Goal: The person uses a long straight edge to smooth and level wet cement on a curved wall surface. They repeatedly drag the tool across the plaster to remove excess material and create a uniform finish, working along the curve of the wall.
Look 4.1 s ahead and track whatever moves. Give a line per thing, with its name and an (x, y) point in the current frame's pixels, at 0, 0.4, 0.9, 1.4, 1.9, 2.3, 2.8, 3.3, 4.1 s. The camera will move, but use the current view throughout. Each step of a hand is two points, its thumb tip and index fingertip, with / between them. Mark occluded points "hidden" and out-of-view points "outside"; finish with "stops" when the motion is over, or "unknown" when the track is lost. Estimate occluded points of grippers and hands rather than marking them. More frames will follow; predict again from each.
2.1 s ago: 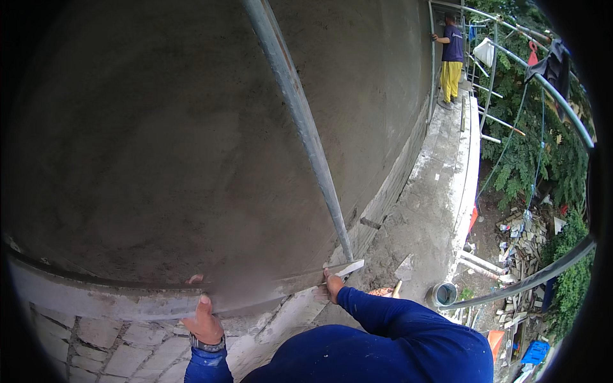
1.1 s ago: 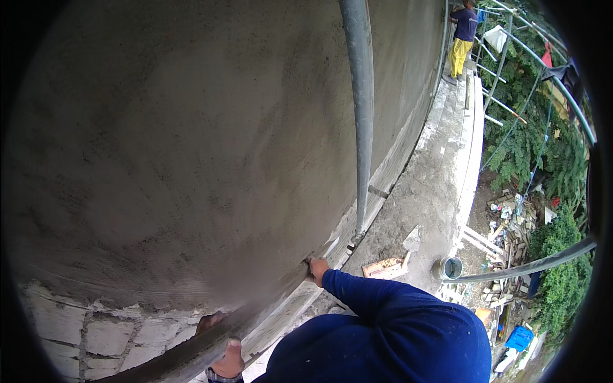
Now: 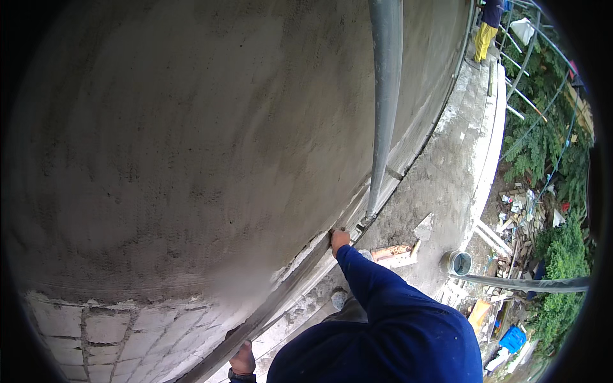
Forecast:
long aluminum straight edge: (283, 292) (279, 291) (298, 238) (340, 182) (348, 137) (338, 142) (293, 208) (287, 212) (320, 203)
left hand: (242, 345)/(235, 331) (213, 335)/(214, 322) (210, 321)/(216, 308) (269, 250)/(281, 238) (296, 183)/(307, 176) (295, 188)/(304, 179) (275, 237)/(282, 233) (248, 263)/(253, 262) (262, 271)/(265, 268)
right hand: (331, 233)/(334, 229) (317, 237)/(317, 233) (318, 206)/(336, 197) (406, 140)/(406, 141) (382, 93)/(384, 94) (381, 89)/(374, 89) (385, 102)/(382, 86) (389, 91)/(386, 90) (391, 112)/(392, 106)

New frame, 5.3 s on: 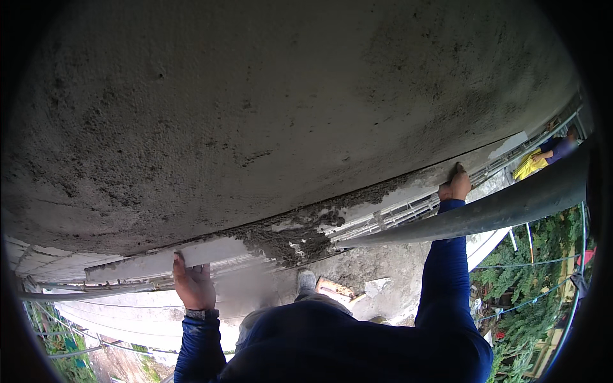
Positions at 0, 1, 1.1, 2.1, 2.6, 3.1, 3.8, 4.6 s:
long aluminum straight edge: (306, 226) (333, 207) (314, 207) (301, 220) (270, 220) (241, 219) (206, 202) (265, 171)
left hand: (176, 257)/(182, 247) (176, 247)/(183, 238) (157, 251)/(164, 239) (175, 254)/(181, 249) (157, 245)/(162, 241) (128, 242)/(128, 238) (57, 241)/(50, 228) unknown
right hand: (459, 165)/(453, 164) (470, 162)/(467, 157) (471, 153)/(468, 148) (421, 185)/(423, 179) (423, 189)/(431, 177) (415, 186)/(423, 174) (422, 179)/(415, 174) (464, 205)/(461, 203)

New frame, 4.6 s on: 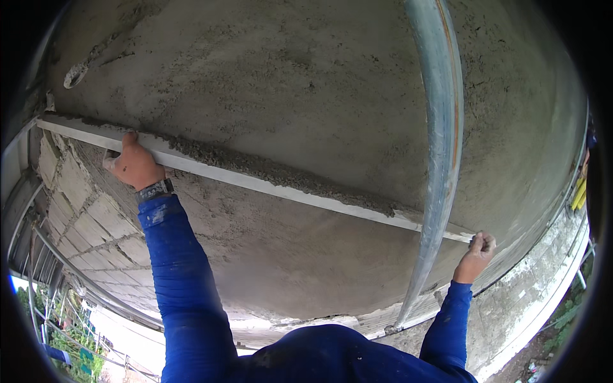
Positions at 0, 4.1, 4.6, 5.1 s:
long aluminum straight edge: (283, 184) (314, 235) (327, 61) (326, 236)
left hand: (138, 136)/(117, 140) (204, 224)/(202, 209) unknown
right hand: (469, 235)/(468, 235) (372, 232)/(384, 228) (406, 108)/(445, 95) (366, 233)/(386, 230)

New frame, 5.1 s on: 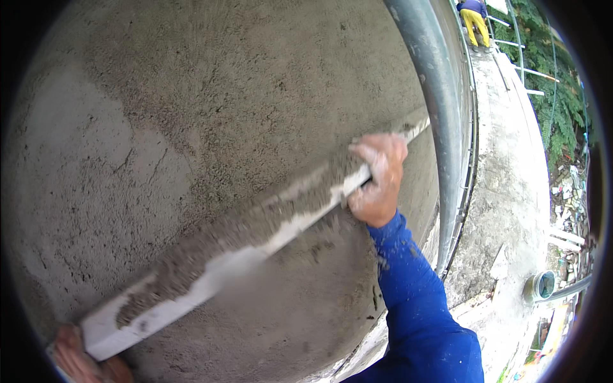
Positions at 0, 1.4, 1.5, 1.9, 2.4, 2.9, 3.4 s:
long aluminum straight edge: (273, 220) (283, 180) (308, 224) (181, 92) (155, 184) (153, 299) (36, 136)
right hand: (335, 178)/(357, 147) (335, 145)/(367, 113) (354, 183)/(375, 159) (264, 75)/(305, 33) (270, 106)/(306, 65) (294, 221)/(313, 190) (228, 42)/(269, 3)

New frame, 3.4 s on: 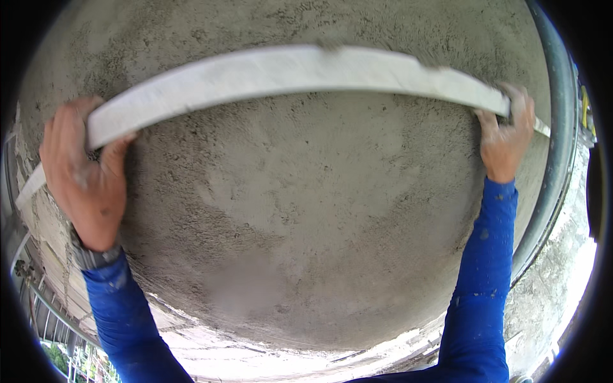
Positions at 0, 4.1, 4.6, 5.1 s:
long aluminum straight edge: (306, 69) (466, 190) (455, 46) (436, 239)
right hand: (469, 101)/(497, 86) (492, 192)/(513, 178) (480, 85)/(501, 60) (481, 231)/(494, 225)

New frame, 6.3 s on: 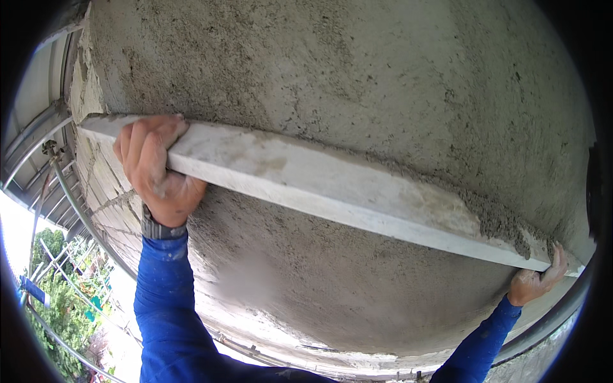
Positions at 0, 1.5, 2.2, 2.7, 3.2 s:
long aluminum straight edge: (340, 191) (386, 263) (445, 262) (527, 172) (455, 298)
left hand: (227, 144)/(179, 124) (281, 248)/(235, 223) (277, 225)/(259, 208) unknown
right hand: (536, 249)/(555, 242) (520, 271)/(539, 263) (512, 251)/(528, 247) (527, 192)/(549, 188) (476, 296)/(490, 295)

